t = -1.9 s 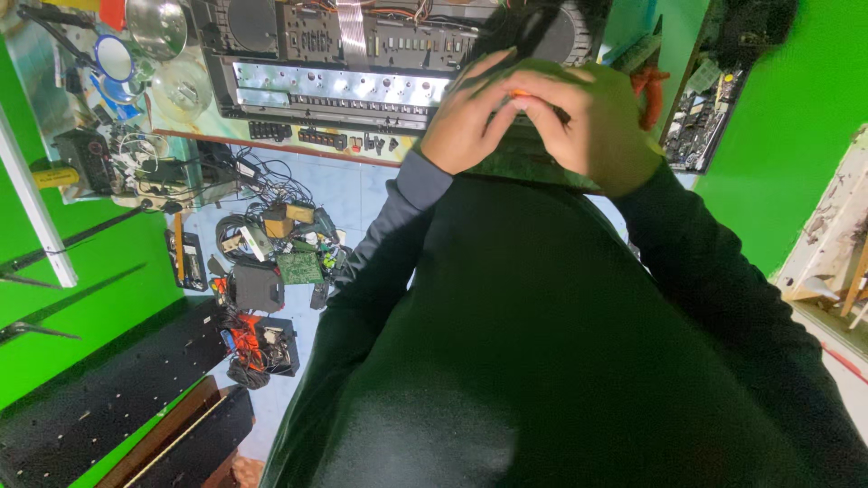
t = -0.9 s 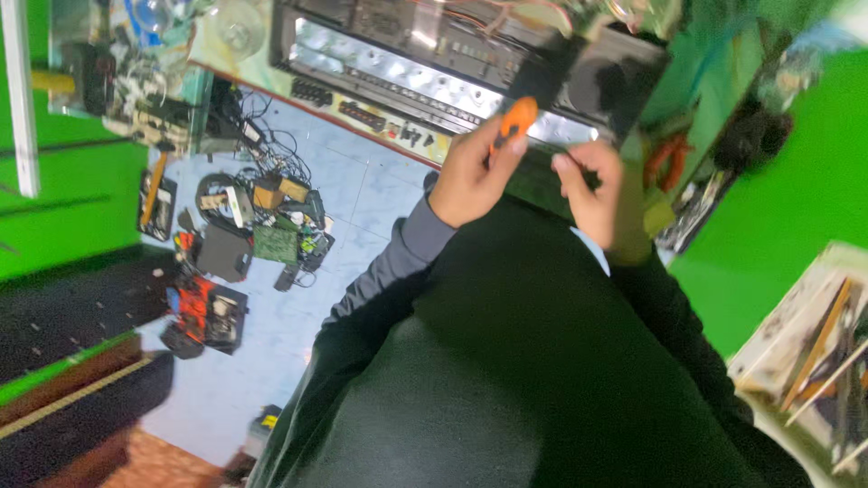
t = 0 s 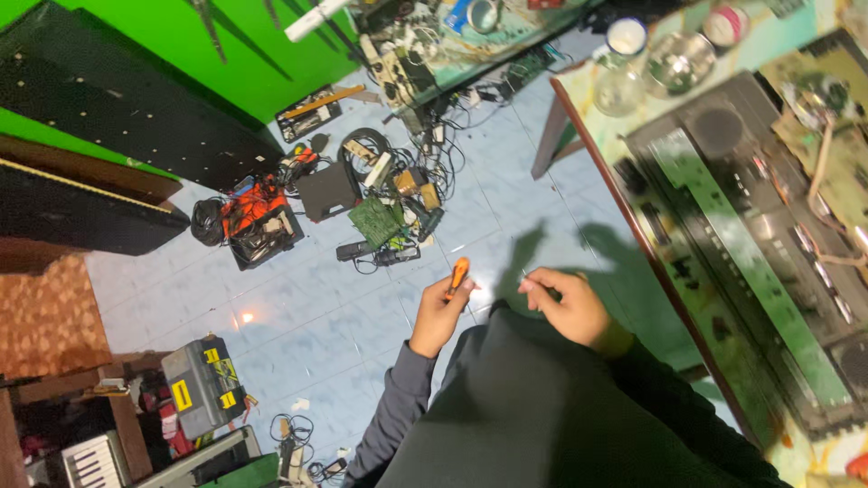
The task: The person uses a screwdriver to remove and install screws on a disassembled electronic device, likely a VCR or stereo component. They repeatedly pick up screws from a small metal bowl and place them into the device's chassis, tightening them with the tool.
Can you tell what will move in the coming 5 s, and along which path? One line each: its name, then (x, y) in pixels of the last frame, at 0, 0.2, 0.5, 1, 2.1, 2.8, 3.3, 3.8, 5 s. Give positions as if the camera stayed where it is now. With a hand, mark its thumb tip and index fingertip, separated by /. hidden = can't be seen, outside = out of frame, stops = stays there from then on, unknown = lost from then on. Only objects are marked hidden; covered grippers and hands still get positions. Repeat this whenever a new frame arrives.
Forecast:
orange and black screwdriver: (458, 275) (419, 263) (412, 202) (405, 101) outside outside outside outside (750, 16)
left hand: (470, 284)/(474, 294) (436, 268)/(431, 287) (425, 206)/(424, 215) (423, 101)/(416, 119) outside outside outside outside outside/(739, 3)
right hand: (526, 286)/(523, 289) (487, 255)/(486, 255) (468, 180)/(470, 181) (481, 42)/(480, 47) outside outside outside outside (660, 78)/(652, 83)

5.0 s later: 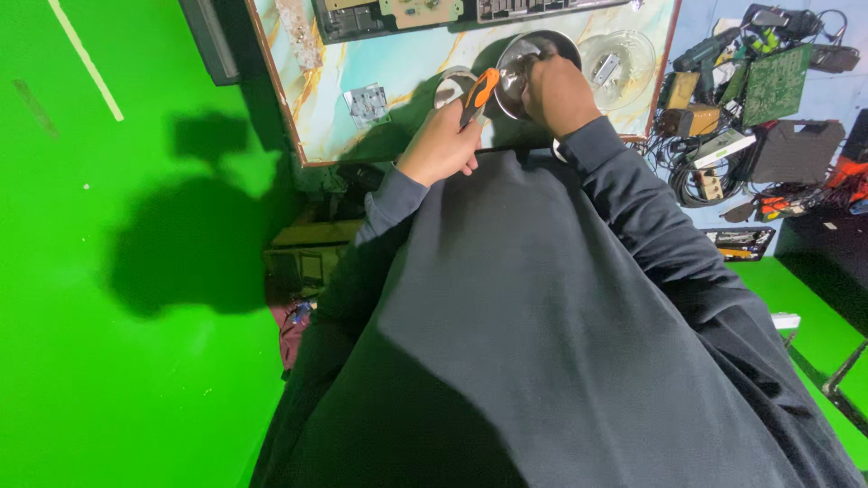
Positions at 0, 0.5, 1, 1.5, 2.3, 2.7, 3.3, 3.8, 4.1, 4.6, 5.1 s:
orange and black screwdriver: (479, 98) (473, 103) (469, 114) (466, 122) (476, 114) (497, 113) (508, 202) (598, 222) (769, 221) outside outside
small metal screw: hidden hidden hidden hidden hidden (551, 71) (521, 180) (610, 196) hidden hidden hidden
left hand: (480, 121)/(478, 121) (473, 131)/(476, 121) (468, 142)/(474, 132) (469, 138)/(471, 134) (478, 131)/(488, 116) (478, 118)/(498, 135) (511, 177)/(514, 177) (604, 195)/(592, 203) (766, 193)/(746, 193) outside outside
right hand: (532, 85)/(538, 83) (525, 89)/(527, 62) (524, 89)/(528, 58) (558, 79)/(561, 66) (532, 85)/(543, 86) (557, 76)/(563, 77) (529, 187)/(536, 179) (621, 210)/(626, 197) (768, 244)/(791, 212) outside outside

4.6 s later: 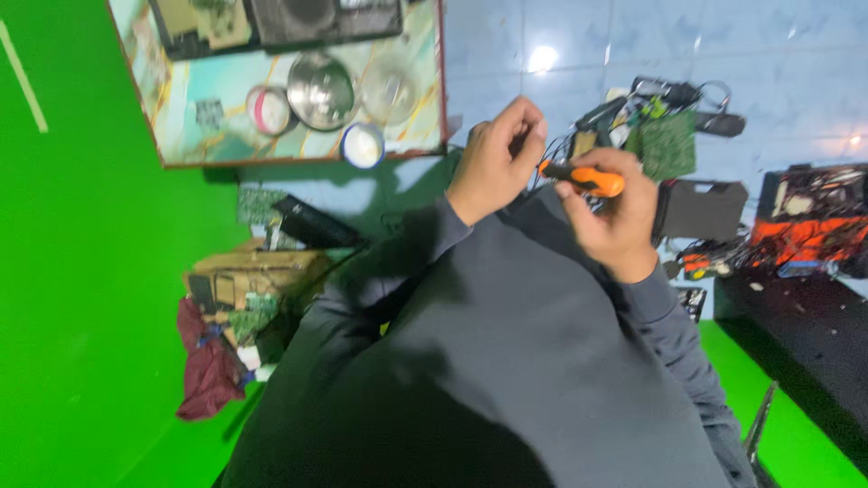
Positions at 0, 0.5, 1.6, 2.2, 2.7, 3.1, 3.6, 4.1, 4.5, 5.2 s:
orange and black screwdriver: (580, 176) outside hidden hidden hidden hidden hidden hidden hidden hidden
left hand: (542, 126)/(532, 131) outside outside outside outside outside outside outside outside outside
right hand: (562, 184)/(585, 162) outside outside outside outside outside outside outside outside outside

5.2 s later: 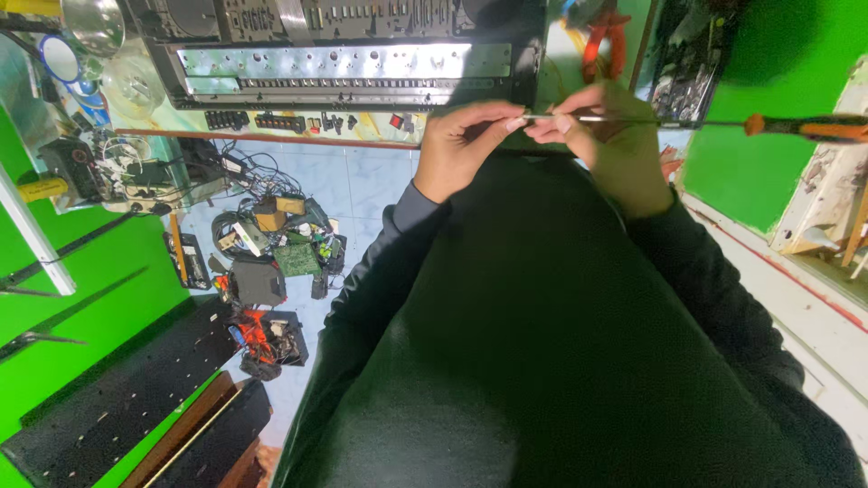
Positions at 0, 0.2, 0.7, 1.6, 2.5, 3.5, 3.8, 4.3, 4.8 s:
orange and black screwdriver: (750, 125) (733, 118) (696, 136) (592, 134) (563, 148) (507, 113) (500, 123) (485, 90) (497, 96)
small metal screw: (525, 117) (518, 114) (508, 109) hidden hidden hidden hidden hidden hidden
left hand: (510, 123)/(516, 110) (502, 119)/(506, 108) (490, 115)/(499, 100) (481, 89)/(493, 48) (482, 85)/(495, 46) (493, 113)/(500, 54) (484, 103)/(512, 80) (496, 113)/(513, 69) (500, 77)/(509, 53)
right hand: (560, 118)/(561, 111) (547, 117)/(550, 111) (535, 114)/(535, 107) (513, 67)/(521, 61) (508, 67)/(516, 54) (504, 96)/(503, 76) (494, 80)/(505, 59) (502, 102)/(476, 57) (498, 85)/(486, 57)

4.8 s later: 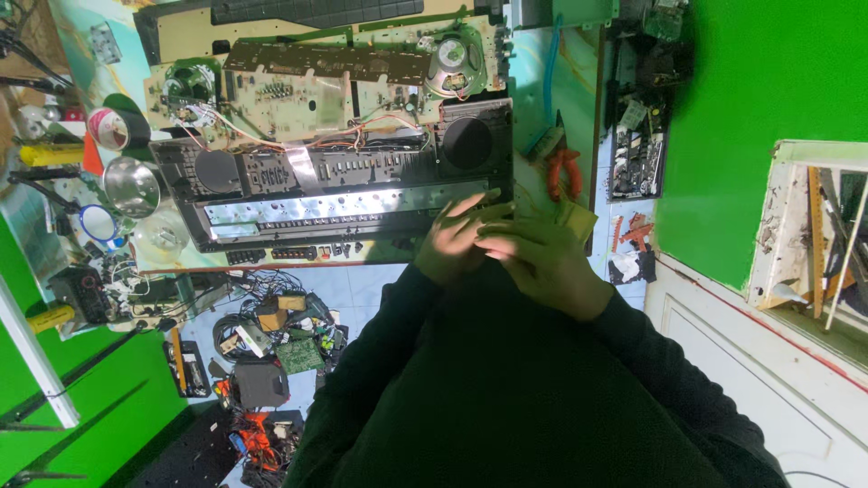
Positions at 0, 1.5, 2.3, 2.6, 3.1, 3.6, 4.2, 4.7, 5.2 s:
orange and black screwdriver: (491, 252) (484, 232) (469, 239) (468, 240) (471, 240) (483, 259) (358, 352) (268, 484) outside
left hand: (490, 228)/(495, 213) (489, 224)/(499, 199) (487, 237)/(492, 223) (488, 229)/(497, 221) (481, 234)/(490, 223) (487, 263)/(479, 252) (367, 351)/(367, 352) (271, 480)/(283, 471) outside
right hand: (492, 253)/(481, 238) (490, 248)/(477, 220) (483, 260)/(468, 234) (493, 248)/(468, 237) (487, 255)/(466, 237) (531, 254)/(531, 259) (404, 325)/(402, 317) (251, 469)/(253, 464) outside

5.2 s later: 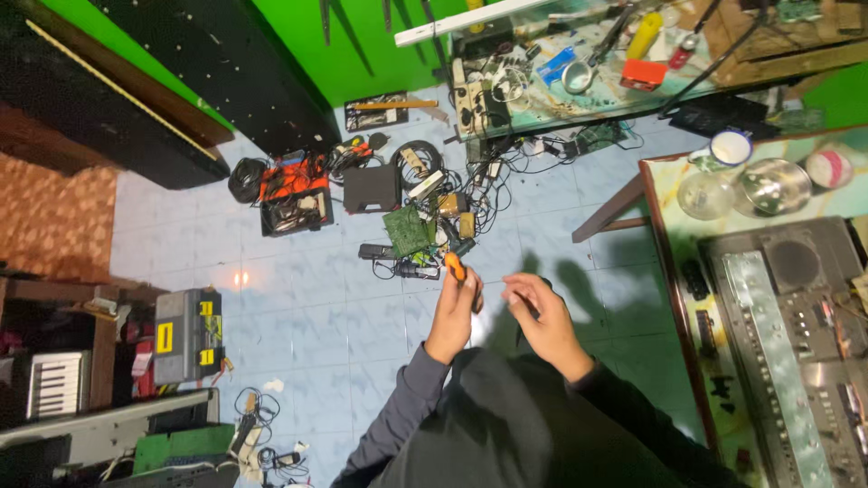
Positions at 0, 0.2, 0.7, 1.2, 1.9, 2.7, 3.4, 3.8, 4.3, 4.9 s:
orange and black screwdriver: (457, 270) (458, 219) (522, 83) outside (819, 70) outside outside outside outside outside
left hand: (472, 279)/(475, 283) (468, 214)/(478, 215) (506, 69)/(508, 65) outside/(679, 2) (790, 41)/(795, 47) outside outside outside outside outside
right hand: (512, 296)/(508, 280) (510, 254)/(503, 240) (609, 124)/(602, 123) (679, 60)/(671, 65) (820, 83)/(832, 91) (807, 43)/(807, 51) (796, 113)/(793, 120) (850, 128)/(843, 133) (831, 159)/(824, 168) (770, 192)/(768, 212)

